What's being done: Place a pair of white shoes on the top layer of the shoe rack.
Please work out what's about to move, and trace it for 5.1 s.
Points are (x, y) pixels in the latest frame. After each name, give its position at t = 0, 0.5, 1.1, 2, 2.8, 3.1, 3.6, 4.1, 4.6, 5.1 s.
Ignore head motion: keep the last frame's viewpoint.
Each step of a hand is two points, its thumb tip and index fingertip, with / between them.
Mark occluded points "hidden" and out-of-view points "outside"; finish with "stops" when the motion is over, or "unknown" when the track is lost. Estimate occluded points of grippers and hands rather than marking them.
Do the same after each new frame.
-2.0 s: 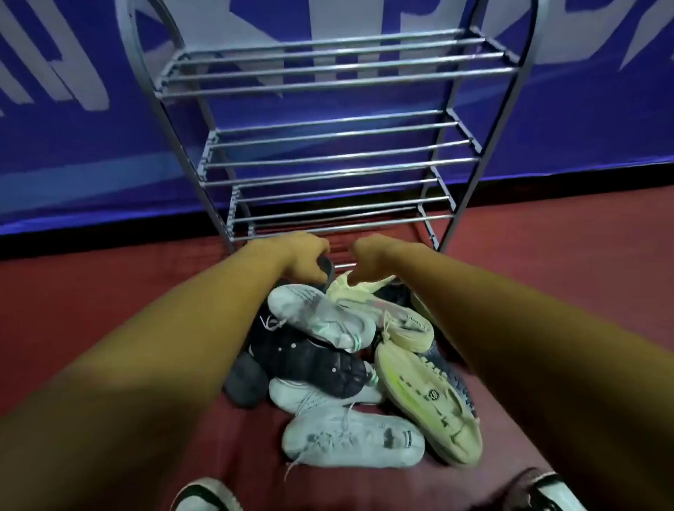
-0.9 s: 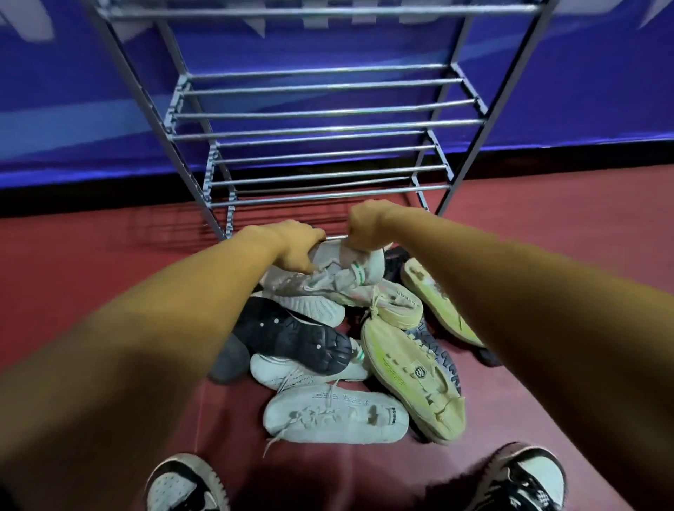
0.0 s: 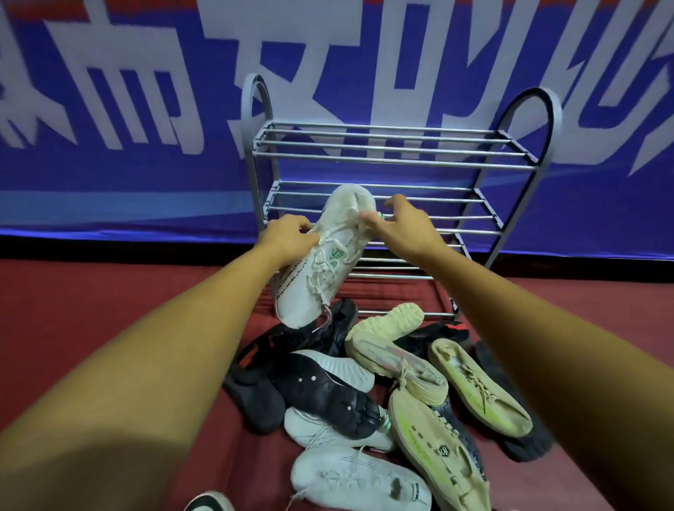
white sneaker with green accents: (324, 256) (323, 216) (305, 181) (288, 138) (284, 130) stops
white sneaker with green accents: (332, 434) (332, 434) (332, 434) (332, 434) (332, 434) (332, 434) (332, 434) (332, 434) (332, 434) (365, 418)
left hand: (315, 233)/(317, 233) (309, 206)/(302, 204) (281, 195)/(280, 177) (279, 150)/(277, 146) (283, 148)/(279, 144) (293, 169)/(269, 157) (328, 323)/(320, 309) (351, 389)/(353, 373) (359, 389)/(360, 378) (364, 381)/(366, 368)
right hand: (361, 211)/(384, 211) (349, 250)/(349, 258) (334, 202)/(346, 218) (298, 152)/(300, 148) (304, 178)/(310, 169) (324, 201)/(329, 196) (354, 328)/(360, 325) (372, 390)/(378, 388) (381, 406)/(379, 398) (379, 388)/(371, 374)

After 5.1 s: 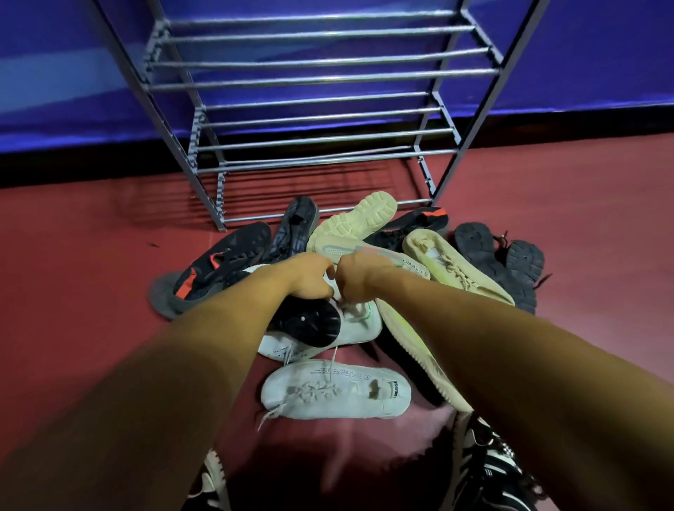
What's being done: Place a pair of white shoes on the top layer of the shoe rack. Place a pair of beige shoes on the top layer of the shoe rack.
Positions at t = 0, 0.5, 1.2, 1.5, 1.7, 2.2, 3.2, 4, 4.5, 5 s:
white sneaker with green accents: (335, 333) (374, 235) (309, 93) (300, 47) (289, 24) outside outside outside outside outside
left hand: (330, 294)/(332, 278) (330, 235)/(330, 206) (292, 166)/(269, 81) (276, 117)/(261, 116) (258, 19)/(273, 88) outside outside outside (285, 56)/(271, 55) (357, 219)/(350, 207)
right hand: (348, 299)/(338, 284) (357, 182)/(353, 183) outside outside outside outside outside outside (327, 47)/(328, 60) (367, 208)/(376, 210)

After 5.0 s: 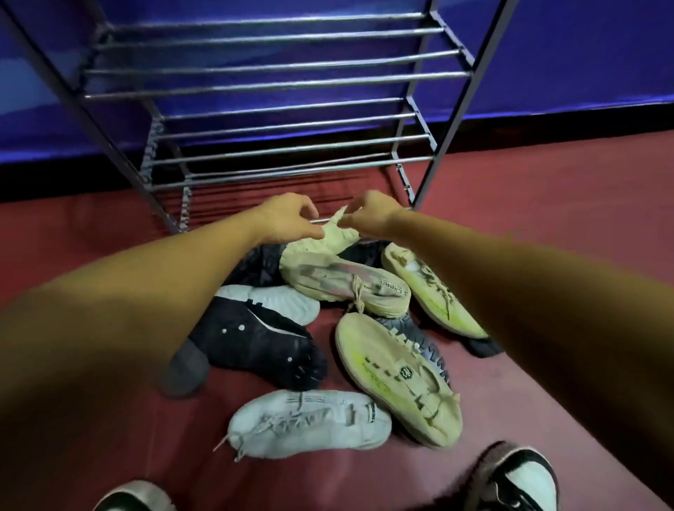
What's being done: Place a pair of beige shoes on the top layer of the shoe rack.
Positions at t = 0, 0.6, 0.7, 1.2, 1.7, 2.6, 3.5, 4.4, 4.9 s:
beige sneaker with pastel stripes: (345, 283) (347, 280) (349, 280) (356, 252) (306, 170) outside outside outside outside
left hand: (326, 235)/(319, 221) (313, 265)/(314, 244) (304, 265)/(309, 248) (306, 229)/(309, 220) (212, 148)/(233, 141) outside outside outside (327, 172)/(323, 164)
right hand: (337, 222)/(348, 224) (358, 278)/(370, 274) (362, 276)/(372, 275) (374, 239)/(380, 238) (317, 130)/(336, 127) outside outside outside (320, 166)/(336, 172)

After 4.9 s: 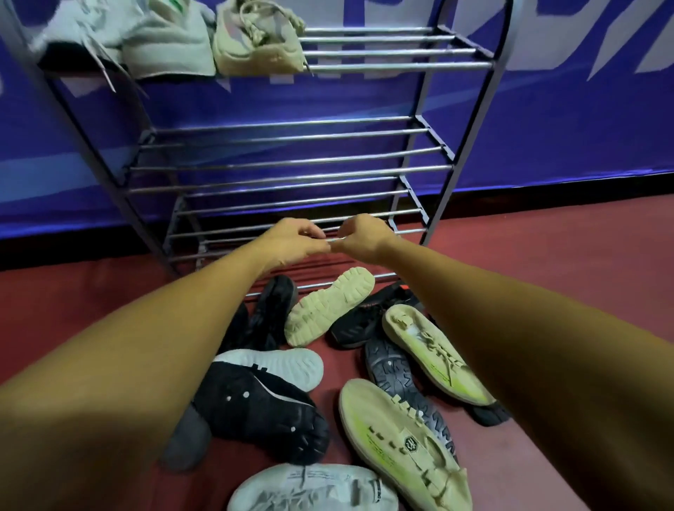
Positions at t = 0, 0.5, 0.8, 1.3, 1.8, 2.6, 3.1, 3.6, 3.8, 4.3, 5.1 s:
beige sneaker with pastel stripes: (329, 306) (328, 303) (332, 303) (327, 293) (327, 254) (350, 143) (340, 35) (351, 27) (356, 51) (358, 45) (342, 43)
left hand: (332, 250)/(329, 243) (331, 305)/(321, 287) (342, 319)/(327, 295) (336, 313)/(318, 284) (347, 267)/(320, 246) (321, 106)/(331, 139) (354, 62)/outside (379, 73)/outside (360, 120)/(330, 10) (402, 95)/(351, 49) (351, 77)/(345, 54)
right hand: (326, 244)/(340, 247) (357, 288)/(368, 288) (361, 292)/(370, 282) (363, 274)/(367, 261) (378, 209)/(376, 190) (362, 130)/(359, 92) (415, 24)/outside outside/(377, 28) (389, 14)/(383, 53) (399, 36)/(378, 59) (363, 57)/(376, 60)

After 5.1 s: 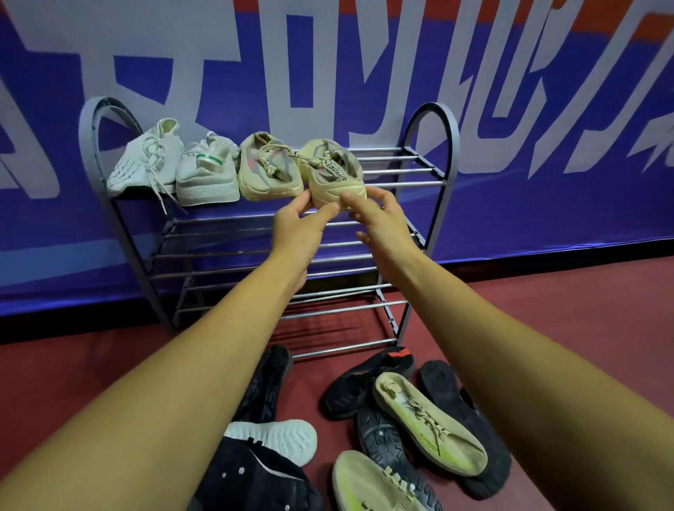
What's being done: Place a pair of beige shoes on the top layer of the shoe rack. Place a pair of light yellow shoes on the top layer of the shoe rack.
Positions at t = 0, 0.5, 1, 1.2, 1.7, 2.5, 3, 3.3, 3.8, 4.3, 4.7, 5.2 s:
light yellow sneaker with neon streak: (430, 424) (430, 424) (430, 424) (430, 424) (432, 423) (427, 434) (434, 398) (442, 350) (435, 254) (407, 185) (390, 192) (392, 181)
left hand: (338, 206)/(334, 189) (329, 199)/(311, 192) (340, 278)/(339, 269) (372, 326)/(368, 322) (401, 397)/(386, 377) (400, 408)/(393, 378) (414, 364)/(399, 339) (412, 306)/(387, 291) (376, 254)/(371, 267) (385, 233)/(381, 244) (401, 217)/(378, 227) (384, 198)/(380, 205)
right hand: (347, 194)/(356, 190) (337, 191)/(350, 194) (365, 270)/(381, 268) (387, 317)/(401, 317) (415, 395)/(431, 397) (413, 403)/(428, 409) (429, 360)/(427, 359) (428, 308)/(428, 301) (409, 225)/(394, 217) (405, 214)/(416, 221) (406, 230)/(407, 216) (400, 205)/(404, 203)

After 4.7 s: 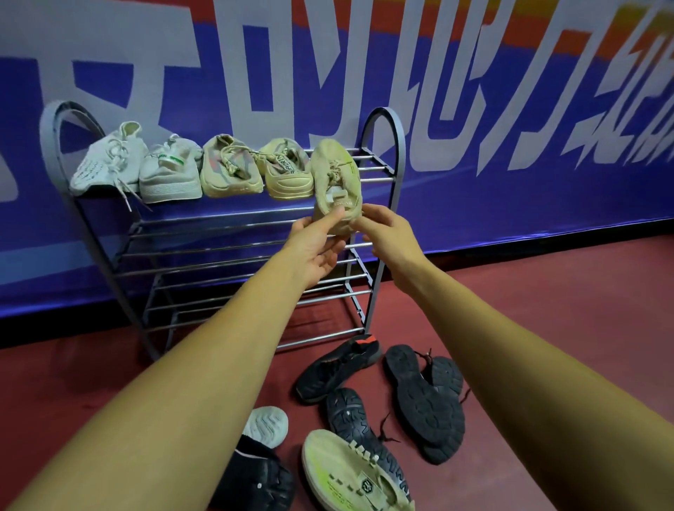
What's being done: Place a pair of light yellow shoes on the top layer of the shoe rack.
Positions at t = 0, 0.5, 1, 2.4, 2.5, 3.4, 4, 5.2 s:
light yellow sneaker with neon streak: (336, 186) (340, 177) (337, 170) (330, 164) stops
light yellow sneaker with black logo: (355, 474) (355, 474) (355, 474) (355, 474) (355, 474) (360, 492) (357, 472) (353, 265)
left hand: (347, 209)/(329, 219) (333, 192)/(331, 199) (339, 202)/(324, 194) (319, 211)/(311, 205) (326, 228)/(318, 222) (326, 441)/(314, 416) (330, 449)/(319, 412) (340, 261)/(325, 263)
right hand: (352, 219)/(355, 208) (347, 198)/(353, 196) (354, 191)/(351, 186) (349, 205)/(357, 199) (348, 221)/(355, 216) (357, 435)/(366, 431) (360, 461)/(360, 453) (374, 241)/(378, 236)

